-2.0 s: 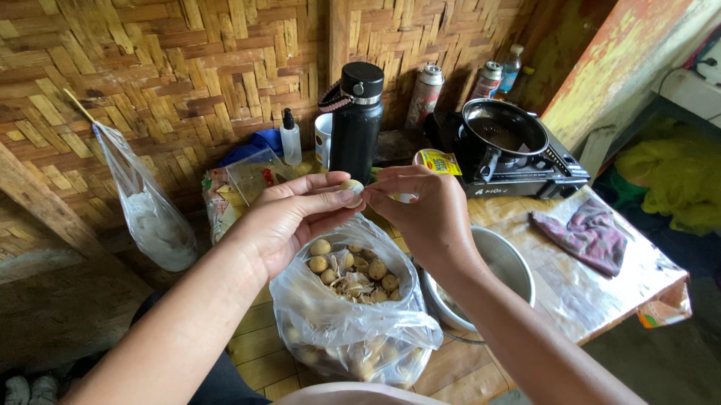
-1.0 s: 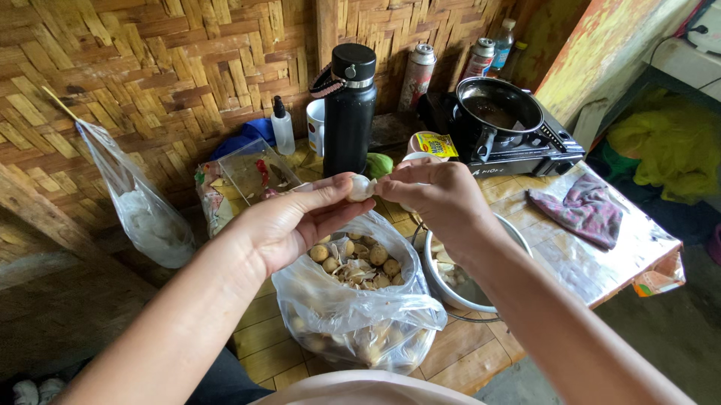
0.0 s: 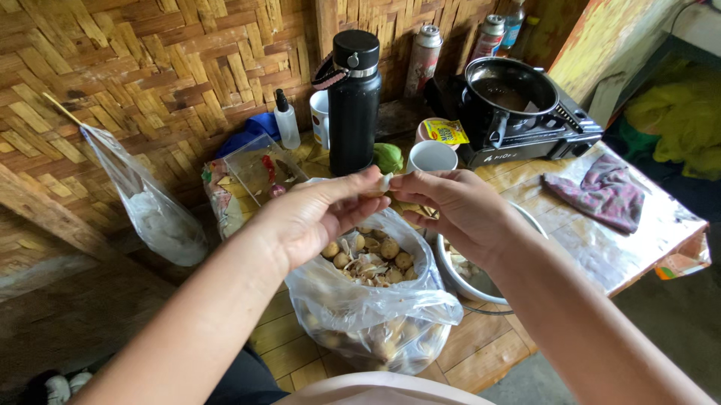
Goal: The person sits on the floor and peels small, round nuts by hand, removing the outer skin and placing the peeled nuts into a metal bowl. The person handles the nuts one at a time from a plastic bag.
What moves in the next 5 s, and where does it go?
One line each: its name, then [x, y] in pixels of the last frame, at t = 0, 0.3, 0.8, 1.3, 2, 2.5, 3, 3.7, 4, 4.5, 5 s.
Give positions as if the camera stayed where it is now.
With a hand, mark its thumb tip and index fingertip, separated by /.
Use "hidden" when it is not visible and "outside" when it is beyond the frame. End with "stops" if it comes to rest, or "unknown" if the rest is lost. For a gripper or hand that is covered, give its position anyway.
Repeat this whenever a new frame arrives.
small round pale nut: [375, 186] [378, 188] [372, 194] [363, 187] [355, 197] [355, 197] [364, 198] [366, 188] [371, 193] [370, 188] [366, 178]
left hand: [371, 173]/[379, 177] [365, 180]/[372, 184] [354, 187]/[373, 193] [345, 180]/[366, 184] [345, 194]/[355, 192] [349, 197]/[356, 194] [355, 199]/[363, 196] [347, 180]/[363, 183] [367, 187]/[369, 188] [362, 191]/[363, 191] [349, 181]/[362, 180]
right hand: [406, 179]/[398, 184] [407, 183]/[397, 190] [402, 191]/[395, 199] [402, 190]/[398, 195] [381, 201]/[374, 196] [376, 204]/[375, 192] [382, 203]/[386, 198] [401, 185]/[402, 184] [393, 192]/[391, 195] [399, 188]/[395, 189] [412, 184]/[407, 188]

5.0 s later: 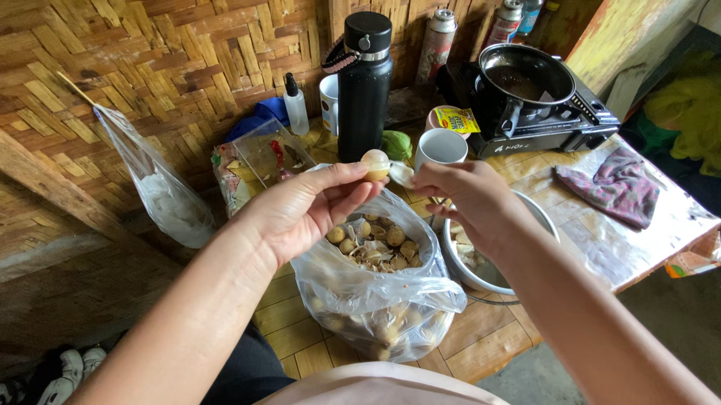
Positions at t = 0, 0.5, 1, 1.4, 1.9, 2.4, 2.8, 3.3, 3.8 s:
small round pale nut: [375, 165] [362, 172] [363, 186] [367, 191] [364, 192] [375, 200] [382, 185] stops
left hand: [357, 168]/[370, 167] [344, 160]/[362, 156] [352, 180]/[358, 166] [358, 185]/[365, 171] [355, 187]/[360, 176] [371, 198]/[377, 181] [374, 177]/[385, 164] [376, 179]/[377, 178] [368, 180]/[381, 168]
right hand: [421, 173]/[416, 177] [408, 191]/[407, 186] [385, 182]/[381, 168] [386, 187]/[384, 169] [388, 189]/[382, 176] [393, 199]/[388, 182] [410, 172]/[401, 178] [402, 173]/[391, 178] [405, 166]/[396, 176]

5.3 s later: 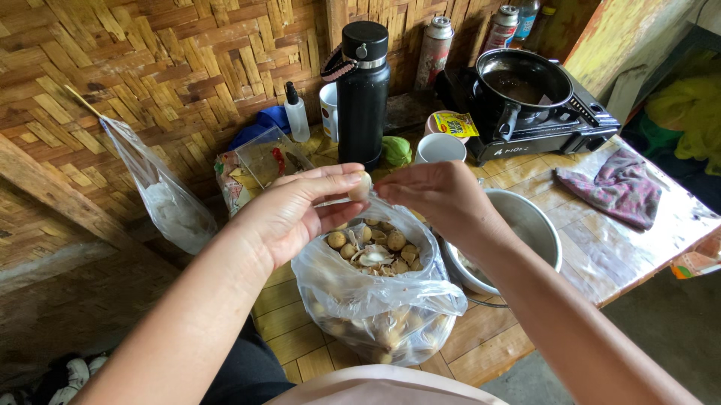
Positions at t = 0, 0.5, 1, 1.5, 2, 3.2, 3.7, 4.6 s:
small round pale nut: [359, 186] [359, 188] [369, 193] [368, 190] [372, 196] [372, 190] [365, 175] [367, 183]
left hand: [351, 179]/[361, 169] [359, 186]/[362, 173] [370, 187]/[371, 178] [368, 189]/[370, 175] [368, 198]/[375, 180] [368, 189]/[372, 173] [346, 161]/[369, 163] [361, 178]/[365, 164]
right hand: [388, 194]/[382, 187] [376, 189]/[376, 173] [387, 190]/[384, 177] [386, 188]/[385, 176] [395, 196]/[397, 192] [394, 186]/[395, 180] [396, 193]/[393, 180] [386, 183]/[385, 168]

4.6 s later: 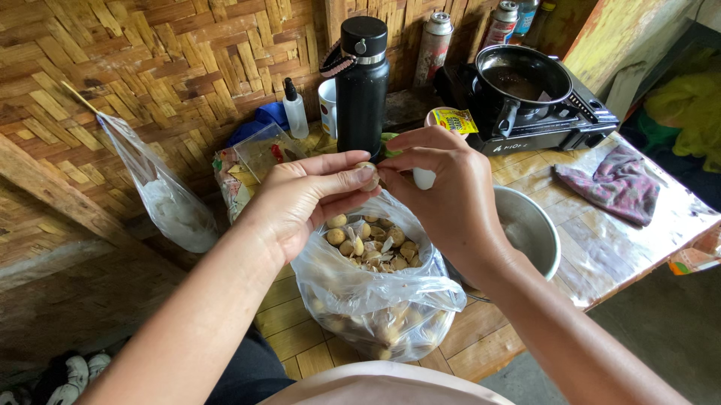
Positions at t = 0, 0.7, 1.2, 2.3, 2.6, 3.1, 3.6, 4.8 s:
left hand: [361, 171]/[365, 157] [371, 179]/[369, 162] [376, 174]/[379, 162] [343, 154]/[359, 154] [339, 160]/[355, 159] [345, 161]/[358, 165] [358, 167]/[366, 175] [353, 167]/[362, 166]
right hand: [385, 177]/[385, 162] [384, 184]/[381, 166] [393, 172]/[396, 161] [394, 184]/[387, 176] [385, 184]/[381, 174] [373, 172]/[374, 159] [381, 173]/[382, 164] [394, 164]/[384, 165]

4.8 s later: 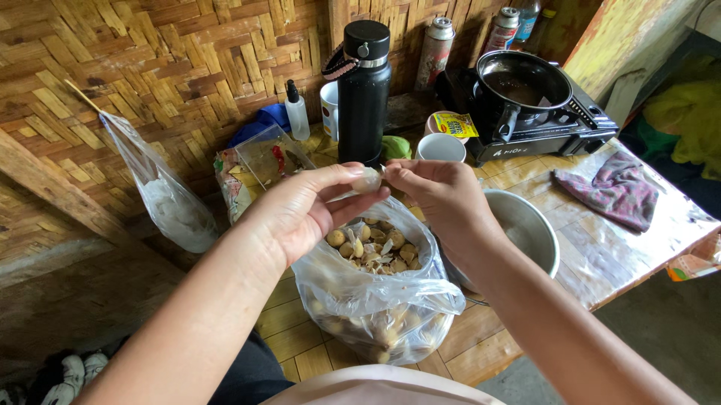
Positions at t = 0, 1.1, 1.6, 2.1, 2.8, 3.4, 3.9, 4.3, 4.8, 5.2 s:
small round pale nut: [366, 180] [359, 180] [359, 184] [368, 189] [367, 186] [357, 181] [362, 191] [360, 194] [367, 188] [370, 182]
left hand: [355, 171]/[364, 170] [350, 170]/[361, 174] [349, 172]/[359, 174] [356, 176]/[365, 181] [363, 182]/[371, 181] [362, 192]/[364, 166] [368, 210]/[367, 178] [363, 203]/[369, 184] [370, 201]/[375, 177] [368, 177]/[366, 170]
right hand: [396, 168]/[385, 170] [394, 186]/[379, 174] [386, 183]/[378, 173] [389, 187]/[386, 170] [392, 180]/[387, 178] [398, 178]/[389, 176] [390, 193]/[384, 179] [383, 191]/[377, 190] [397, 182]/[391, 185] [400, 176]/[392, 182]

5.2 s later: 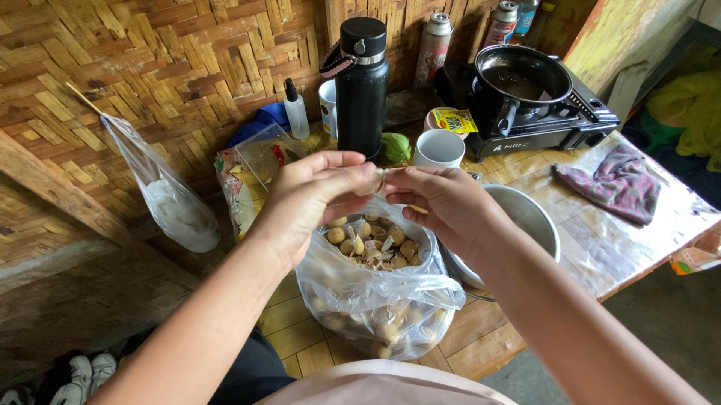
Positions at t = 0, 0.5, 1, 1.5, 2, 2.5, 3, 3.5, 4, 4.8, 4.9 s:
small round pale nut: [367, 180] [354, 180] [338, 182] [347, 183] [352, 182] [360, 186] [358, 189] [363, 187] [365, 181] [359, 185] [360, 186]
left hand: [365, 174]/[363, 168] [347, 171]/[357, 171] [329, 177]/[342, 166] [332, 174]/[349, 169] [338, 169]/[352, 178] [350, 174]/[358, 179] [348, 178]/[357, 178] [356, 185]/[364, 178] [353, 178]/[367, 171] [347, 176]/[356, 177] [347, 177]/[356, 178]
right hand: [397, 173]/[390, 179] [396, 190]/[397, 183] [384, 205]/[383, 199] [382, 181]/[382, 175] [376, 189]/[370, 175] [379, 191]/[378, 178] [382, 186]/[377, 181] [380, 187]/[380, 178] [388, 175]/[381, 187] [382, 187]/[381, 175] [382, 188]/[382, 175]

